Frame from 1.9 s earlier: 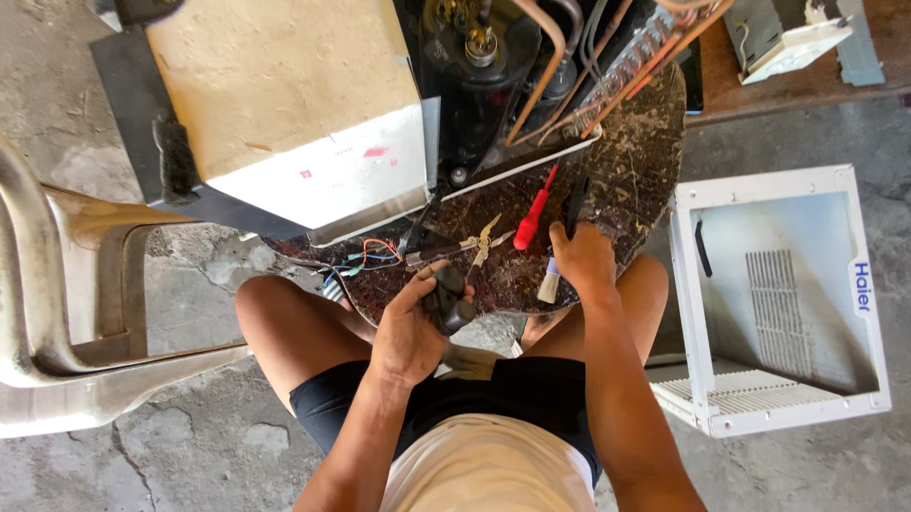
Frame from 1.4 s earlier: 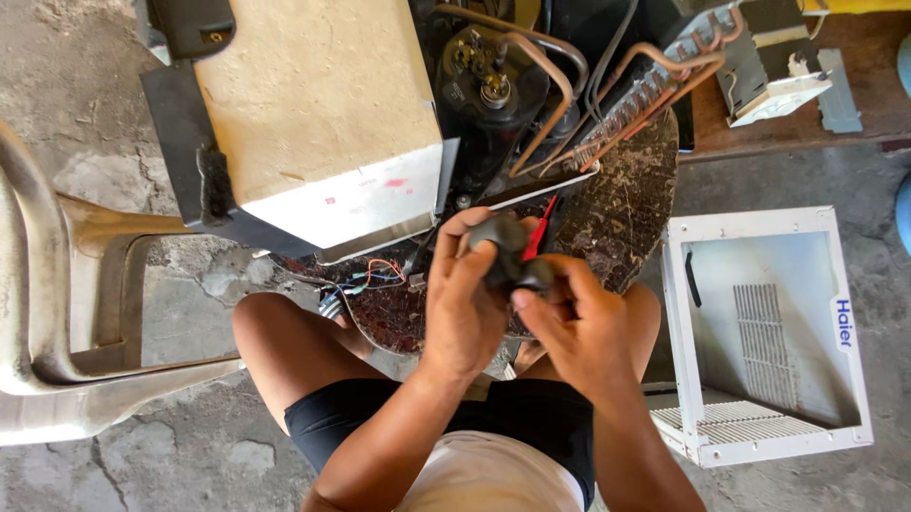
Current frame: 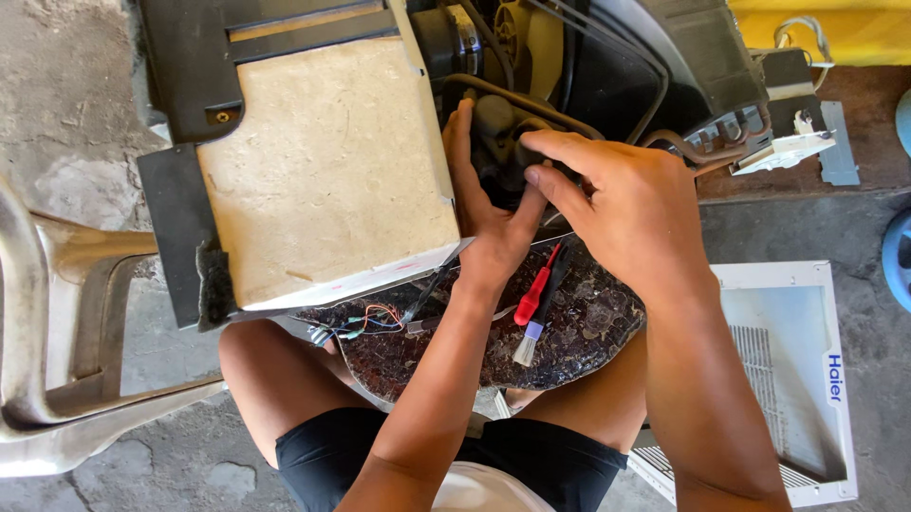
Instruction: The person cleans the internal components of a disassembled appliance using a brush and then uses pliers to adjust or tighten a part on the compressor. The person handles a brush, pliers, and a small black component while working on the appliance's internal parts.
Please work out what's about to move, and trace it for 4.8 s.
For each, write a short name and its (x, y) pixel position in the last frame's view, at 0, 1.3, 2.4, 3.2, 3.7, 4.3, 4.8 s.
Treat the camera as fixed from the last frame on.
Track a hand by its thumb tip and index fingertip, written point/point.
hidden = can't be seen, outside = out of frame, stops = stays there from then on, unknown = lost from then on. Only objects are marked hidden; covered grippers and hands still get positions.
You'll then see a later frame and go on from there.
black plastic terminal cover: (510, 139) (545, 107) (504, 147) (506, 158) stops
left hand: (541, 171)/(463, 109) (551, 197)/(471, 135) (541, 196)/(460, 143) (548, 189)/(486, 125) (541, 192)/(460, 140) (547, 207)/(466, 144) (546, 207)/(459, 142)
right hand: (533, 177)/(537, 137) (585, 136)/(573, 89) (551, 183)/(527, 145) (524, 191)/(498, 108) (517, 191)/(488, 101) (522, 213)/(491, 101) (526, 210)/(489, 108)

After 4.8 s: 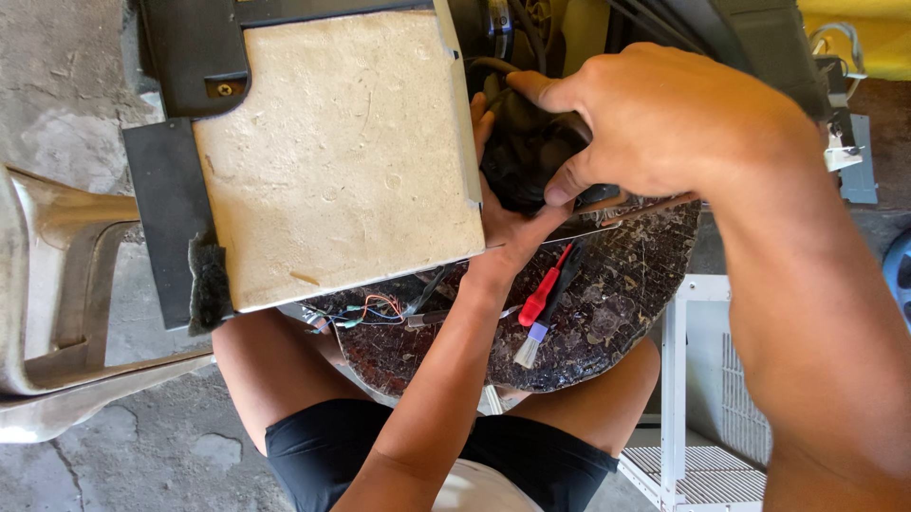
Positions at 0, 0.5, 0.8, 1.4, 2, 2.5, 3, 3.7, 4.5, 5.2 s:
black plastic terminal cover: (538, 135) (550, 132) (548, 135) (540, 144) (542, 132) (642, 45) (626, 78) (608, 92) (608, 93) (616, 95)
left hand: (577, 193)/(488, 115) (583, 197)/(542, 129) (592, 194)/(540, 121) (581, 195)/(502, 121) (581, 183)/(504, 109) (572, 196)/(514, 155) (568, 172)/(529, 153) (568, 165)/(525, 149) (571, 165)/(520, 144) (523, 168)/(516, 156)
right hand: (558, 196)/(525, 78) (567, 198)/(541, 69) (563, 189)/(549, 76) (554, 177)/(538, 82) (573, 185)/(570, 125) (668, 76)/(671, 35) (653, 107)/(655, 70) (636, 120)/(637, 80) (638, 130)/(642, 86) (644, 126)/(646, 83)

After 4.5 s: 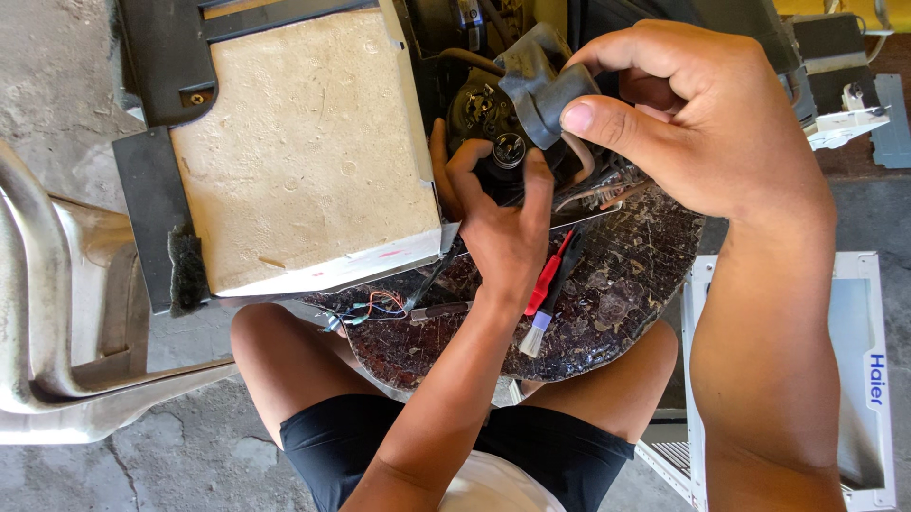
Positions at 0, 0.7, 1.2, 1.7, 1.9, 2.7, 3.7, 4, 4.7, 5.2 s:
black plastic terminal cover: (544, 85) (550, 87) (546, 92) (542, 91) (540, 92) (536, 99) (536, 107) (545, 106) (543, 114) (545, 118)
left hand: (538, 158)/(486, 142) (490, 164)/(485, 153) (532, 163)/(479, 149) (518, 161)/(481, 144) (526, 161)/(487, 142) (535, 167)/(499, 151) (524, 164)/(490, 150) (527, 172)/(497, 151) (522, 170)/(483, 158) (534, 168)/(492, 155)
right hand: (573, 117)/(579, 75) (577, 112)/(581, 72) (573, 117)/(576, 78) (572, 120)/(574, 79) (569, 120)/(567, 77) (566, 125)/(566, 81) (567, 133)/(572, 92) (578, 134)/(580, 95) (572, 142)/(574, 100) (576, 144)/(574, 106)

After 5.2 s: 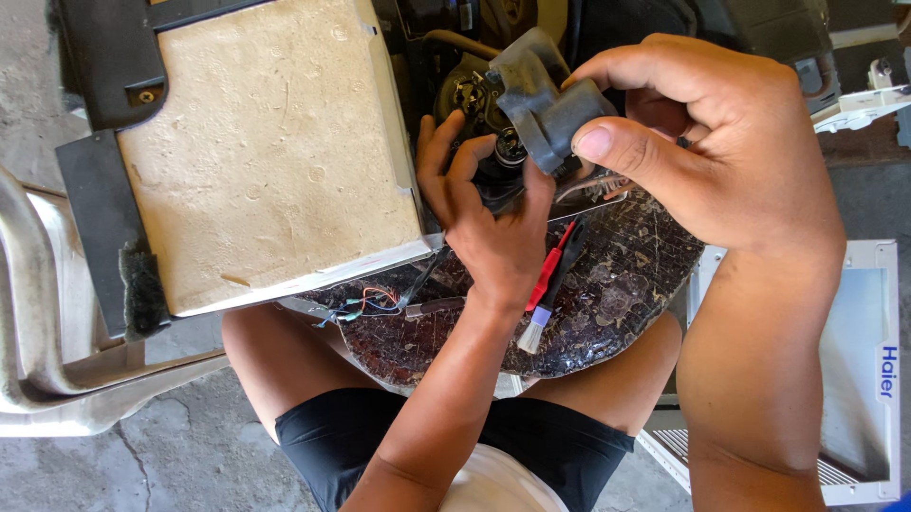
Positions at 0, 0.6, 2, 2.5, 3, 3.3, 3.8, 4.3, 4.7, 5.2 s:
black plastic terminal cover: (548, 102) (549, 102) (555, 96) (550, 103) (547, 99) (544, 101) (547, 99) (551, 98) (514, 75) (464, 108)
round overload protector with spring: (508, 149) (497, 139) (502, 136) (498, 141) (492, 142) (490, 147) (489, 145) (497, 136) (493, 141) hidden
left hand: (537, 155)/(490, 141) (526, 147)/(477, 129) (508, 128)/(472, 96) (476, 126)/(473, 122) (474, 130)/(463, 109) (482, 139)/(467, 113) (519, 154)/(461, 117) (516, 156)/(466, 118) (523, 151)/(468, 113) (514, 159)/(459, 125)
right hand: (584, 133)/(582, 87) (581, 134)/(584, 87) (595, 134)/(595, 86) (583, 140)/(581, 93) (584, 136)/(582, 88) (583, 135)/(581, 87) (585, 128)/(580, 84) (587, 133)/(583, 87) (542, 123)/(553, 68) (507, 157)/(506, 109)

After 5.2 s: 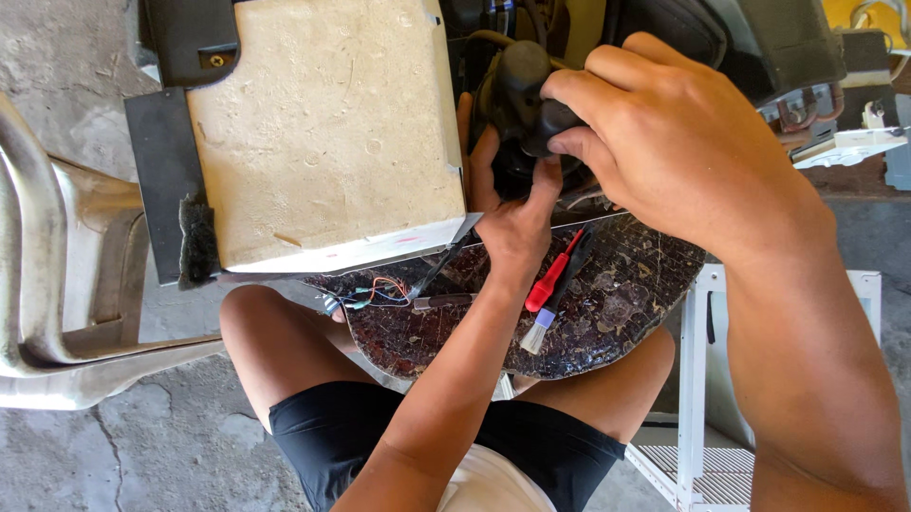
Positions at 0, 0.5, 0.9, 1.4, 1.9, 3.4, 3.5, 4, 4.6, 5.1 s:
black plastic terminal cover: (527, 100) (519, 107) (521, 110) (529, 110) (527, 109) (536, 116) (538, 108) (545, 116) (529, 90) (526, 91)
left hand: (550, 158)/(503, 122) (547, 163)/(513, 133) (569, 187)/(468, 116) (570, 146)/(498, 70) (559, 161)/(477, 88) (580, 125)/(505, 56) (582, 124)/(507, 54) (593, 137)/(513, 57) (575, 121)/(507, 51) (576, 118)/(508, 47)
right hand: (560, 149)/(567, 104) (558, 152)/(563, 121) (561, 160)/(557, 131) (541, 145)/(544, 73) (542, 141)/(545, 80) (619, 60)/(605, 7) (663, 35)/(635, 20) (551, 70)/(557, 64) (530, 123)/(539, 111) (532, 115)/(549, 102)

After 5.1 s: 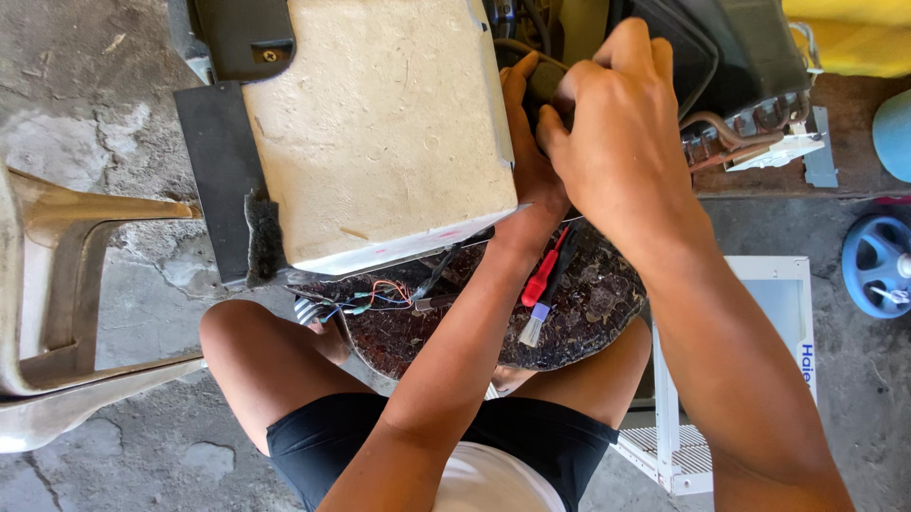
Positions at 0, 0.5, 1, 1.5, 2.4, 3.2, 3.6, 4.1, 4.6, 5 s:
left hand: (585, 118)/(529, 53) (590, 113)/(538, 48) (593, 111)/(545, 46) (599, 151)/(564, 80) (602, 164)/(574, 98) (582, 109)/(541, 53) (566, 135)/(525, 74) (559, 133)/(510, 70) stops
right hand: (553, 113)/(570, 102) (549, 115)/(577, 105) (540, 102)/(566, 69) (537, 102)/(556, 51) (554, 121)/(556, 46) (544, 118)/(556, 55) (538, 114)/(559, 50) (534, 116)/(552, 50) (532, 110)/(544, 58) (526, 97)/(541, 57)

